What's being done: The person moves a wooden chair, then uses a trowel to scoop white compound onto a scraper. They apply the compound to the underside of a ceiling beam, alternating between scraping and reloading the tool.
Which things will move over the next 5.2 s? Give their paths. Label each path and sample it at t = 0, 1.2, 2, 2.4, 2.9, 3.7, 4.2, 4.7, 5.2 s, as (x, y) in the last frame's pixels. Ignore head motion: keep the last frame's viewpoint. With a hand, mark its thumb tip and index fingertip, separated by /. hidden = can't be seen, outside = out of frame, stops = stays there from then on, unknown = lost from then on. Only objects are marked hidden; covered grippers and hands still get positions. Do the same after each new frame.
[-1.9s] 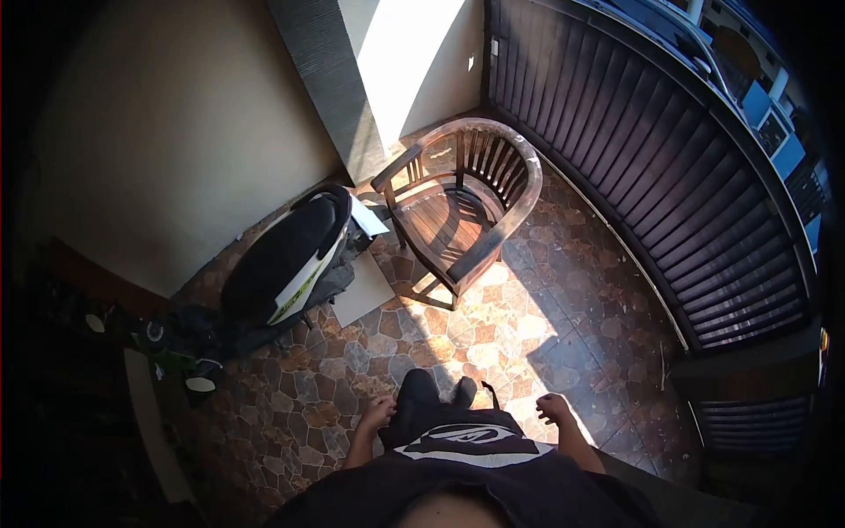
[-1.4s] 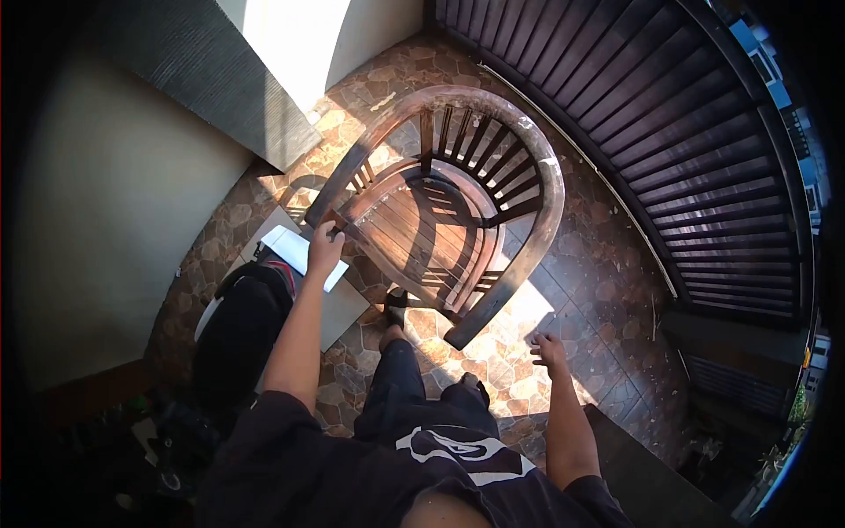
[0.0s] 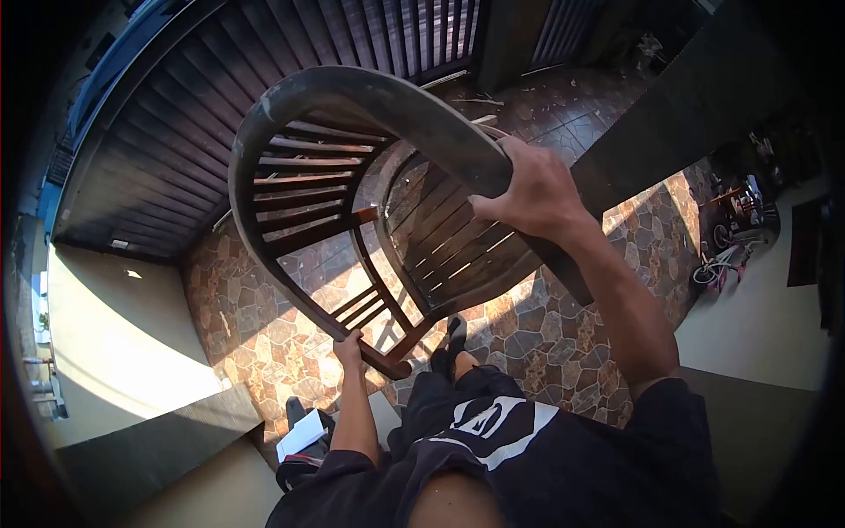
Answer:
wooden armchair with curved slatted back: (403, 218) (521, 298) (558, 357) (557, 374) (578, 383) (606, 405) (594, 388) (586, 365) (582, 343)
left hand: (358, 332)/(352, 334) (380, 379)/(349, 326) (390, 444)/(376, 402) (369, 444)/(350, 408) (416, 511)/(394, 486) outside outside (491, 469)/(475, 455) (504, 416)/(485, 406)
right hand: (485, 196)/(504, 165) (659, 373)/(660, 367) (615, 493)/(625, 486) (581, 507)/(590, 505) (623, 489)/(632, 482) (651, 498)/(656, 488) (657, 472)/(659, 461) (698, 421)/(697, 418) (697, 365)/(694, 360)

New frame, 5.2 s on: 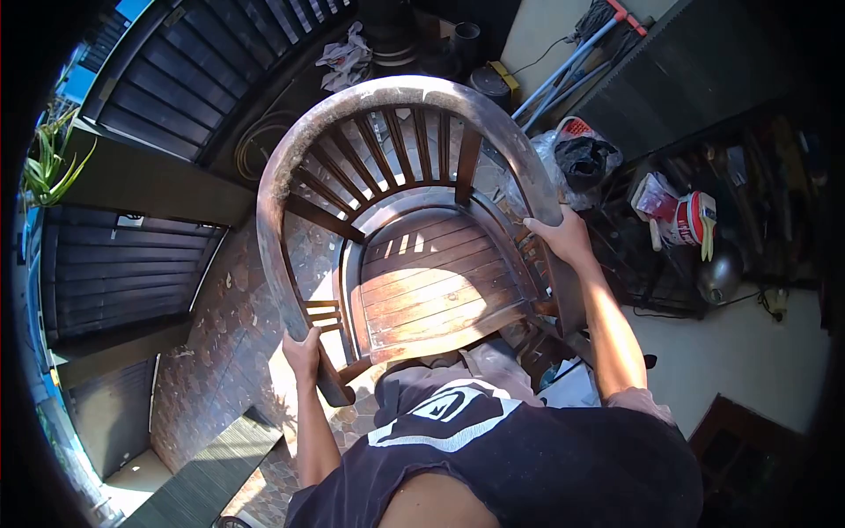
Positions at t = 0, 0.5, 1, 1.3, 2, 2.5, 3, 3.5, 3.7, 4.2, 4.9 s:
wooden armchair with curved slatted back: (416, 238) (413, 226) (419, 226) (422, 231) (431, 201) (418, 202) (422, 202) (434, 205) (439, 210) (502, 146) (502, 146)
red plastic scraper: (656, 197) (656, 197) (656, 197) (656, 197) (656, 197) (656, 197) (656, 197) (656, 197) (656, 197) (656, 197) (710, 177)
left hand: (315, 327)/(307, 323) (348, 311)/(328, 305) (352, 305)/(334, 300) (358, 312)/(348, 314) (371, 277)/(350, 271) (363, 289)/(350, 296) (362, 289)/(344, 280) (363, 292)/(348, 289) (363, 303)/(346, 311) (616, 71)/(593, 73) (672, 148)/(656, 153)
right hand: (531, 224)/(548, 214) (503, 191)/(517, 182) (502, 184)/(517, 173) (487, 177)/(503, 168) (494, 157)/(507, 149) (500, 161)/(517, 149) (515, 178)/(531, 165) (548, 206)/(568, 187) (603, 270)/(616, 262) (689, 219)/(693, 237) (717, 187)/(718, 194)

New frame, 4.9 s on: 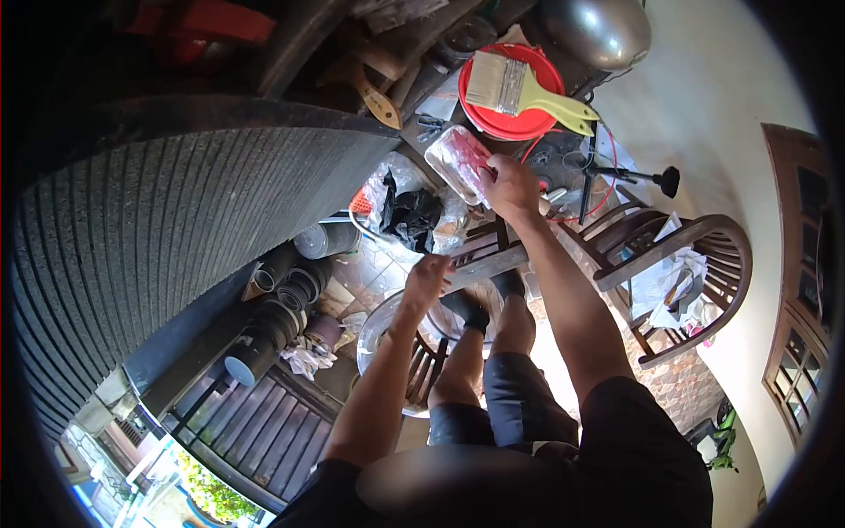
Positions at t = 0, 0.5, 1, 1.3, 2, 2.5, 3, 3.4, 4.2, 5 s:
red plastic scraper: (470, 165) (450, 233) (428, 255) (428, 236) (446, 215) (450, 205) (447, 204) (449, 203) (415, 241) (430, 231)
metal trowel with wooden handle: (507, 177) (507, 177) (489, 185) (494, 169) (489, 169) (489, 169) (490, 167) (482, 187) (493, 192) (484, 190)
left hand: (446, 258)/(450, 264) (444, 247)/(447, 259) (411, 250)/(406, 254) (407, 223)/(408, 235) (424, 210)/(420, 214) (425, 206)/(425, 210) (421, 211)/(421, 212) (422, 210)/(422, 211) (366, 257)/(374, 248) (356, 258)/(368, 246)
right hand: (484, 173)/(491, 165) (469, 274)/(477, 263) (497, 213)/(513, 206) (496, 204)/(505, 186) (502, 205)/(494, 186) (505, 205)/(492, 184) (504, 207)/(496, 190) (484, 226)/(487, 213) (494, 262)/(496, 229) (473, 243)/(474, 224)

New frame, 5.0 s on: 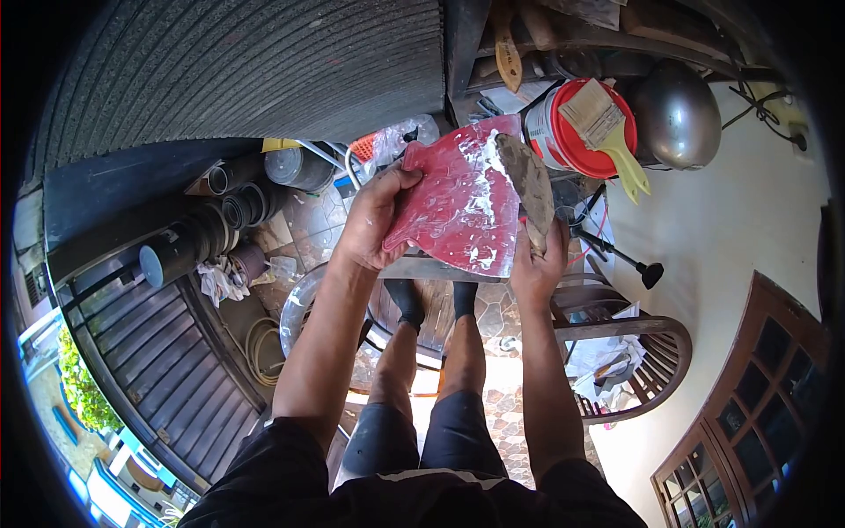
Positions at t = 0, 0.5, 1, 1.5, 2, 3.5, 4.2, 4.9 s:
red plastic scraper: (459, 198) (463, 196) (455, 174) (423, 213) (433, 205) (408, 178) (406, 186) (401, 179)
metal trowel with wooden handle: (528, 189) (537, 206) (542, 234) (532, 188) (507, 172) (505, 190) (491, 221) (541, 206)
left hand: (415, 170)/(433, 166) (419, 165)/(436, 167) (406, 150)/(420, 139) (400, 210)/(402, 203) (414, 199)/(415, 190) (374, 167)/(389, 158) (362, 173)/(388, 162) (360, 181)/(372, 163)
right hand: (524, 229)/(539, 210) (529, 245)/(544, 229) (532, 274)/(548, 258) (544, 233)/(555, 216) (523, 207)/(527, 200) (502, 254)/(521, 228) (515, 257)/(525, 230) (541, 264)/(552, 245)

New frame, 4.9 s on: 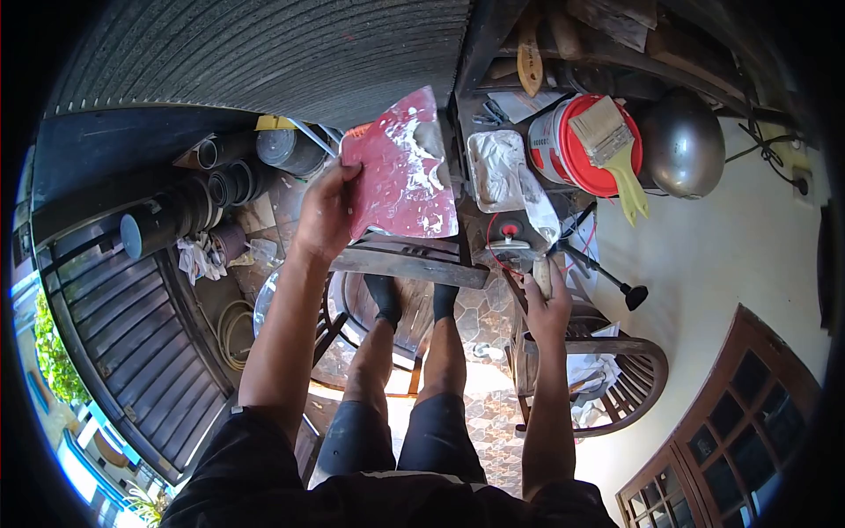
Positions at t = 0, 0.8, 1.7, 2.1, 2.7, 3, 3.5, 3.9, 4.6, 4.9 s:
red plastic scraper: (401, 172) (368, 236) (370, 243) (319, 272) hidden hidden hidden hidden (135, 305) (114, 237)
metal trowel with wooden handle: (540, 218) (515, 193) (499, 191) (477, 209) hidden hidden hidden hidden hidden hidden
left hand: (357, 169)/(373, 151) (339, 253)/(342, 239) (344, 262)/(347, 251) (295, 321)/(305, 296) unknown
right hand: (532, 277)/(546, 259) (527, 232)/(538, 233) (502, 227)/(516, 222) (409, 394)/(416, 351) unknown

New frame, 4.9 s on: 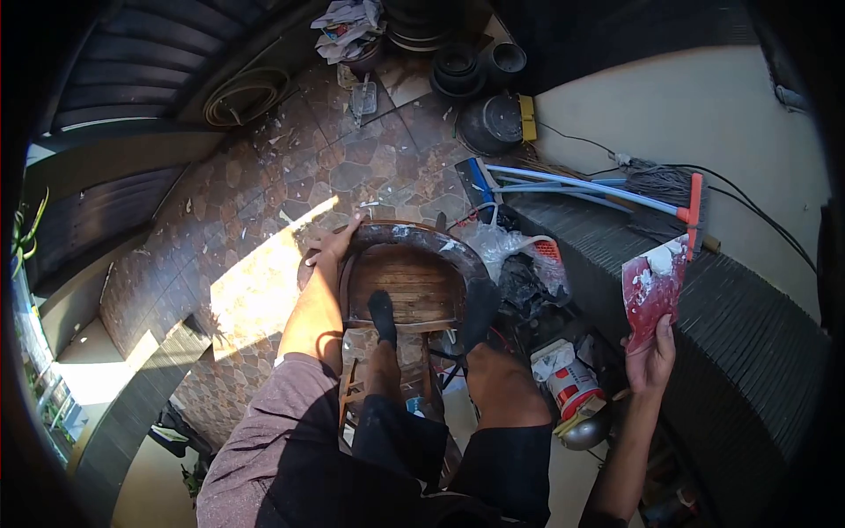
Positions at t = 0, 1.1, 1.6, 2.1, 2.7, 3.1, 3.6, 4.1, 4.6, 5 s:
red plastic scraper: (654, 288) (714, 226) hidden hidden hidden hidden hidden hidden hidden hidden
left hand: (358, 218)/(318, 229) (358, 237)/(364, 235) unknown
right hand: (670, 315)/(660, 295) (736, 263)/(714, 234) unknown

